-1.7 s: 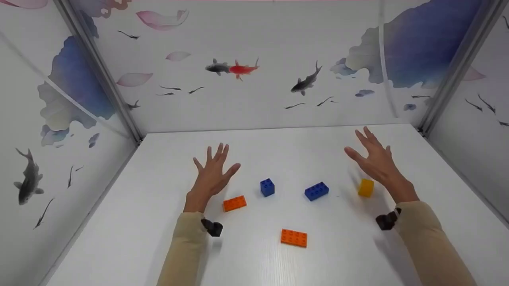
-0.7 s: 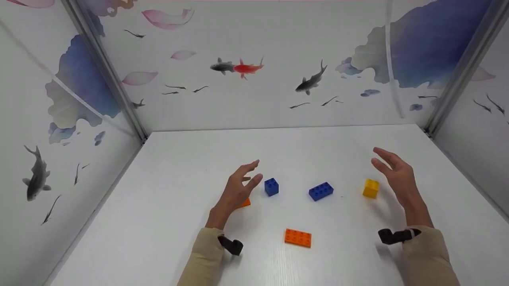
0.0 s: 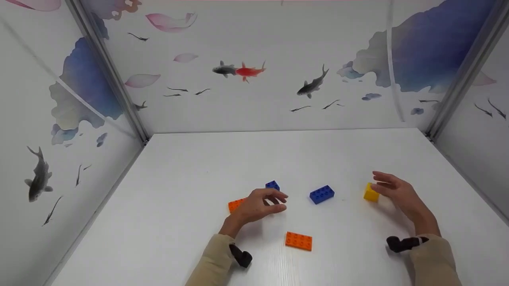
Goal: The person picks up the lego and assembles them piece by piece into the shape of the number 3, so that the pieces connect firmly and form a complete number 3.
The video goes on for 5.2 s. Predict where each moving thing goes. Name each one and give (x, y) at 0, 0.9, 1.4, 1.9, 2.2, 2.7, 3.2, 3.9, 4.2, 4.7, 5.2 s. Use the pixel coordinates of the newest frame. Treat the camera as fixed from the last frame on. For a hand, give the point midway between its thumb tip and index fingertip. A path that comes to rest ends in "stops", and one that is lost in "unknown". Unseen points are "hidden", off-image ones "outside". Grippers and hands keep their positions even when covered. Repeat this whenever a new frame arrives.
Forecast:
yellow square lego brick: (371, 192) (370, 190) (367, 183) (356, 172) (342, 171) (323, 190) (310, 212) (306, 224) stops
left hand: (290, 203) (293, 236) (294, 234) (295, 233) stops
right hand: (375, 179) (371, 190) (368, 181) (359, 172) (343, 171) (325, 190) (312, 212) (308, 224) (308, 225) (309, 226) (318, 183)

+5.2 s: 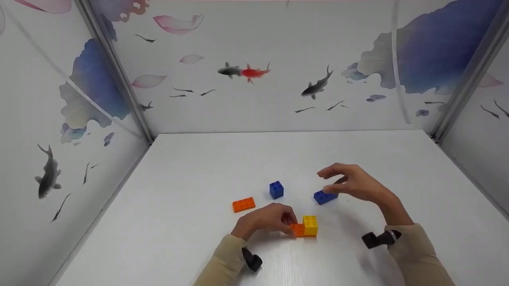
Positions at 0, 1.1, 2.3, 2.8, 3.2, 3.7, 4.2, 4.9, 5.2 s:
long blue lego brick: (325, 196) (325, 196) (321, 188) (313, 183) (305, 181) (299, 193) (300, 210) (301, 215) (301, 214)
right hand: (322, 183) (334, 186) (327, 188) (321, 184) (314, 182) (311, 196) (311, 211) (311, 217) (311, 218)

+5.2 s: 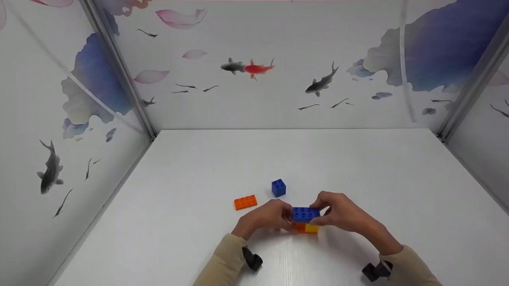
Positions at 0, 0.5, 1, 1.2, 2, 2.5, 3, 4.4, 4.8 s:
small square blue lego brick: (278, 188) (278, 188) (278, 188) (278, 188) (278, 188) (278, 188) (280, 186) (290, 184) (297, 185)
left hand: (299, 224) (298, 225) (297, 224) (297, 223) (293, 202) (284, 182) (286, 182) (296, 180) (301, 181)

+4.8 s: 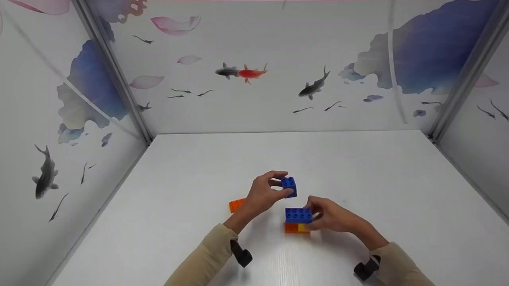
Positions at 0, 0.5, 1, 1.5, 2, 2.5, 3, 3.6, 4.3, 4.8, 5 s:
small square blue lego brick: (289, 187) (301, 196) (305, 203) stops
left hand: (294, 182) (304, 192) (308, 199) (310, 202) (310, 204) (310, 205) (309, 207) (309, 208) (296, 202) (272, 200) (260, 196)

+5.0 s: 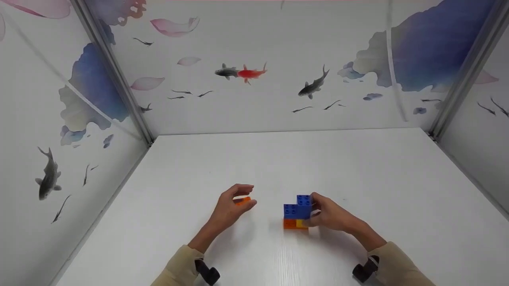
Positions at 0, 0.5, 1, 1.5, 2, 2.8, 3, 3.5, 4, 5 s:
flat orange lego plate: (243, 201) (243, 201) (243, 201) (241, 203) (243, 202) (258, 174) (263, 172) (279, 172) (291, 181) (297, 194)
left hand: (260, 195) (245, 196) (245, 199) (245, 203) (246, 201) (261, 177) (267, 174) (283, 174) (296, 184) (299, 196)

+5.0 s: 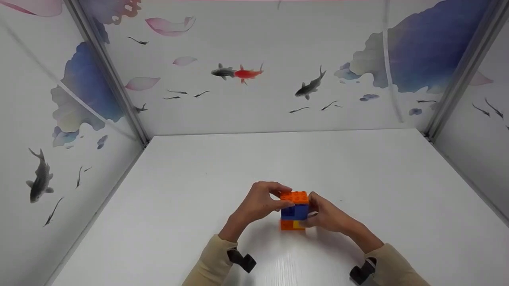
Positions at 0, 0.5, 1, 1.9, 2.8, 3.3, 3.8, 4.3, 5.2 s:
flat orange lego plate: (291, 226) (291, 226) (291, 226) (290, 226) (290, 225) (290, 220) (286, 204) (283, 202) (286, 193)
yellow square lego brick: (298, 225) (298, 224) (298, 224) (298, 224) (297, 223) (296, 213) (292, 196) (287, 193) (288, 184)
long blue lego brick: (294, 216) (294, 216) (294, 215) (294, 215) (293, 215) (288, 201) (287, 183) (281, 181) (283, 175)
small square blue lego brick: (301, 208) (302, 209) (301, 209) (302, 209) (301, 209) (293, 192) (293, 172) (287, 170) (289, 166)
flat orange lego plate: (294, 197) (294, 198) (294, 198) (294, 199) (293, 198) (285, 180) (287, 162) (281, 161) (283, 158)
left hand: (296, 198) (298, 199) (298, 200) (298, 201) (296, 199) (285, 178) (281, 174) (282, 185) (280, 183)
right hand: (304, 214) (304, 214) (303, 214) (303, 214) (302, 213) (299, 198) (297, 177) (292, 174) (295, 171)

